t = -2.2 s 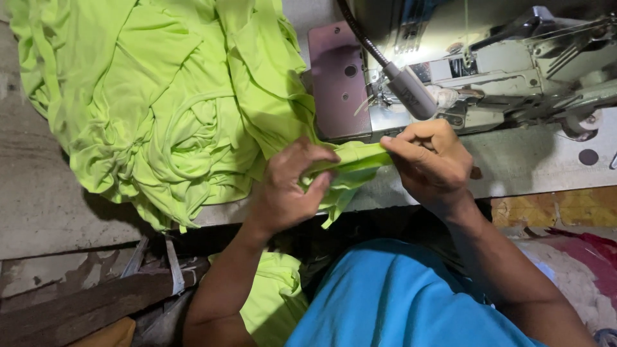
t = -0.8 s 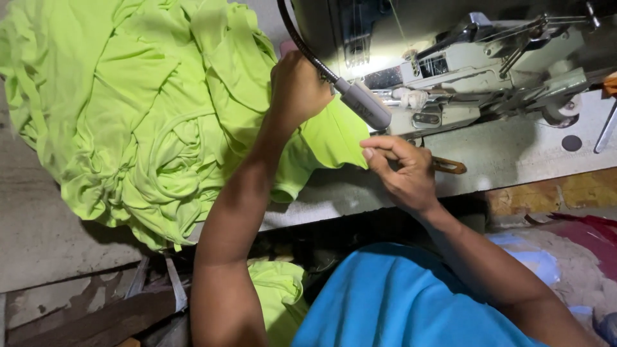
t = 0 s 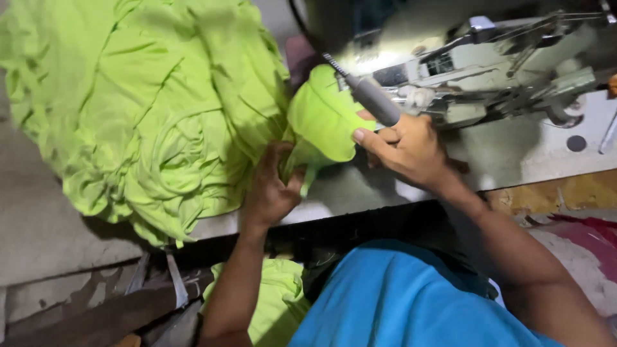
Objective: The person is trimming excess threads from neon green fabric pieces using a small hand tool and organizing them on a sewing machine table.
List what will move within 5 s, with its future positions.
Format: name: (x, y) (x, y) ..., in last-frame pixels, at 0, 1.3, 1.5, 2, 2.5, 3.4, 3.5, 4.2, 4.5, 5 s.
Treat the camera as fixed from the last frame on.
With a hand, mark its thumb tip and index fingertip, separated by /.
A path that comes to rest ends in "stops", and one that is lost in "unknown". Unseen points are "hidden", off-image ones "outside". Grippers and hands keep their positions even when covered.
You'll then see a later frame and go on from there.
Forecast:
neon green shirt: (275, 111) (244, 117) (242, 119) (244, 105) (257, 166) (243, 105) (246, 103) (264, 102) (267, 104) (268, 91)
left hand: (303, 169)/(293, 146) (322, 118)/(310, 125) (315, 121)/(318, 117) (323, 132)/(321, 145) (294, 134)/(299, 137) (335, 147)/(322, 156) (329, 147)/(322, 148) (336, 173)/(326, 169) (334, 191)/(327, 176) (312, 146)/(311, 138)
right hand: (362, 137)/(362, 152) (350, 149)/(356, 142) (359, 141)/(360, 143) (355, 145)/(355, 151) (351, 120)/(345, 120) (355, 166)/(353, 167) (361, 171)/(357, 172) (356, 166)/(347, 164) (356, 166)/(352, 166) (367, 154)/(358, 151)

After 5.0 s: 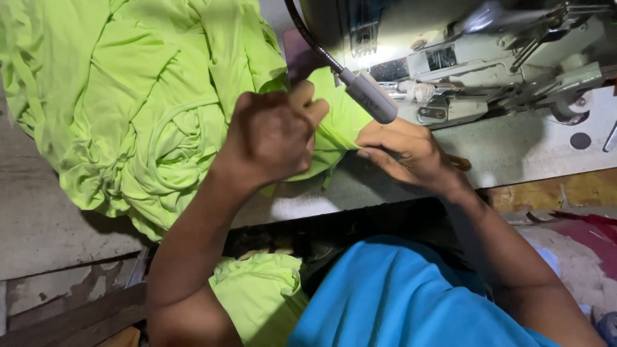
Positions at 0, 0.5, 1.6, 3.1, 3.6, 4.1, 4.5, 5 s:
neon green shirt: (260, 82) (259, 107) (249, 104) (272, 134) stops
orange thread snips: (455, 162) (455, 162) hidden (444, 163) (391, 148) (388, 144) (390, 144) (403, 150)
left hand: (306, 140)/(305, 131) (315, 146)/(331, 133) (328, 145)/(316, 100) (358, 168)/(360, 170) (357, 162)/(357, 167) (355, 161)/(354, 167) (355, 159)/(354, 167) (337, 168)/(349, 164)
right hand: (362, 149)/(353, 146) (357, 156)/(348, 154) (361, 136)/(362, 142) (470, 157)/(482, 161) (378, 149)/(377, 147) (379, 144)/(378, 144) (379, 143)/(381, 144) (391, 148)/(387, 145)

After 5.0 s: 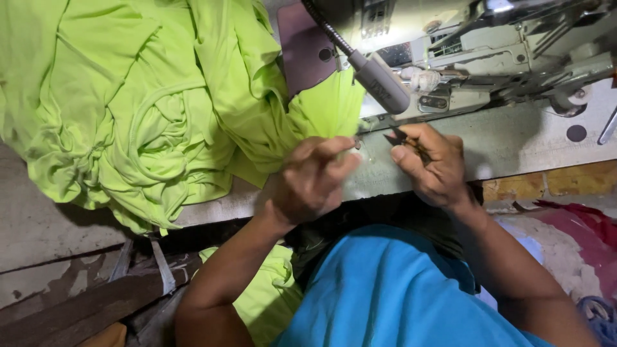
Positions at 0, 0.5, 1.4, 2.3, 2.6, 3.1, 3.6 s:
neon green shirt: (270, 120) (257, 113) (265, 114) (257, 90) (259, 92) (240, 92) (243, 95)
orange thread snips: (411, 145) (412, 149) (410, 140) (419, 150) (413, 145) (394, 140) (393, 144)
left hand: (340, 162)/(353, 158) (362, 122)/(361, 105) (347, 207)/(337, 178) (328, 134)/(347, 123) (328, 120)/(342, 120) (326, 82)/(317, 109) (332, 74)/(331, 44)
right hand: (397, 142)/(393, 139) (399, 150)/(394, 143) (377, 142)/(376, 121) (383, 140)/(380, 139) (379, 134)/(376, 133) (369, 133)/(370, 109) (371, 139)/(370, 109)

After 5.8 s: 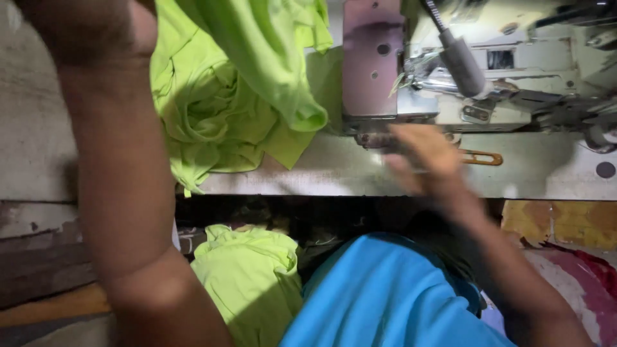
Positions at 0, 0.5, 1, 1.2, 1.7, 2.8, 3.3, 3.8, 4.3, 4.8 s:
neon green shirt: hidden (230, 36) (274, 121) (284, 139) (288, 113) (296, 102) (326, 163) (306, 79) (306, 106) (313, 115)
right hand: (389, 154)/(393, 133) (296, 158)/(291, 140) (337, 241)/(334, 221) (384, 166)/(385, 158) (333, 190)/(337, 170) (366, 170)/(353, 168) (496, 275)/(480, 271) (384, 172)/(385, 163) (402, 191)/(404, 191) (396, 162)/(393, 180)

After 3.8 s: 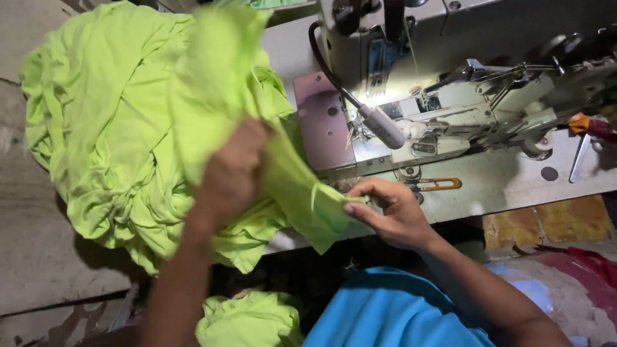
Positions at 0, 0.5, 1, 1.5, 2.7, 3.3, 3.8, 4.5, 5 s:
neon green shirt: (265, 145) (269, 167) (280, 170) (275, 169) (268, 162) (269, 159) (269, 174) (271, 168) (273, 164)
left hand: (265, 148)/(278, 124) (354, 203)/(358, 199) (343, 206)/(343, 197) (300, 188)/(304, 196) (314, 195)/(326, 194) (314, 195)/(326, 191) (329, 150)/(330, 149) (344, 125)/(348, 134) (340, 113)/(337, 125)
right hand: (349, 209)/(349, 202) (367, 224)/(369, 223) (360, 198)/(361, 214) (376, 176)/(368, 194) (355, 193)/(345, 177) (366, 192)/(358, 184) (376, 179)/(367, 185) (373, 170)/(372, 151) (374, 171)/(361, 171)

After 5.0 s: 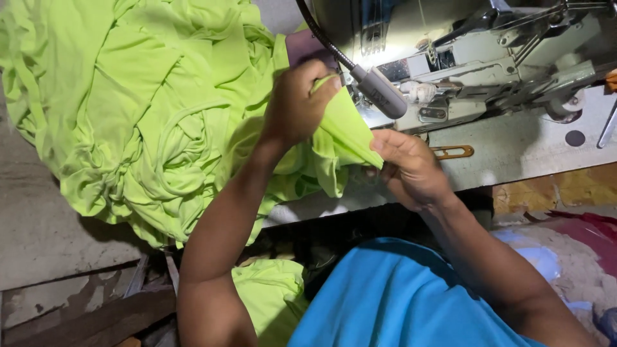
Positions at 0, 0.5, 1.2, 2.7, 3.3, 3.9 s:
neon green shirt: (260, 140) (300, 143) (299, 139) (251, 129) (242, 122) (253, 178)
left hand: (335, 78)/(331, 92) (330, 71)/(326, 67) (342, 63)/(336, 48) (335, 105)/(333, 104) (329, 113)/(338, 113) (306, 123)/(308, 125)
right hand: (374, 144)/(360, 144) (372, 147)/(370, 141) (371, 134)/(366, 125) (362, 133)/(362, 132) (371, 124)/(354, 141) (358, 108)/(355, 97)

